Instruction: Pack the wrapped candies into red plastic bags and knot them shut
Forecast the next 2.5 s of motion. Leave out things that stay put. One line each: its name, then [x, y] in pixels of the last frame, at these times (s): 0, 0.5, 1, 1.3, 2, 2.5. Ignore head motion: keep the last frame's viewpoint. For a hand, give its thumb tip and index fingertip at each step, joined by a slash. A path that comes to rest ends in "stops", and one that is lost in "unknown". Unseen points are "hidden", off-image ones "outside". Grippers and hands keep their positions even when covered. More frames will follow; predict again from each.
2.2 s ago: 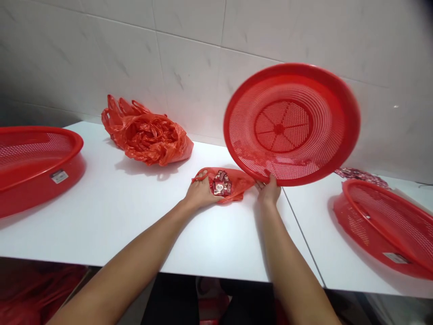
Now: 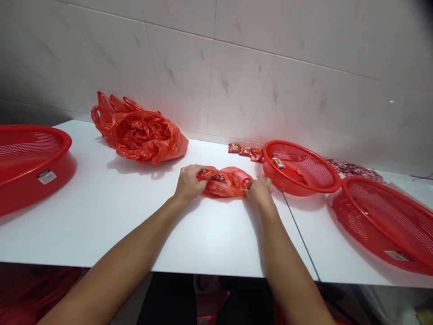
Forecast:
small red plastic bag: [226, 182] [231, 182] [226, 194] [224, 196] [226, 197] [225, 199]
bunch of wrapped candies: [216, 177] [219, 182] [222, 189] [224, 194] [224, 196] [224, 198]
left hand: [208, 176]/[209, 169] [216, 183]/[219, 182] [224, 191]/[232, 178] [222, 186]/[231, 173] [225, 190]/[229, 185] [224, 183]/[225, 188]
right hand: [243, 190]/[247, 188] [263, 170]/[257, 169] [233, 179]/[222, 174] [235, 184]/[221, 179] [235, 173]/[232, 177] [239, 170]/[238, 179]

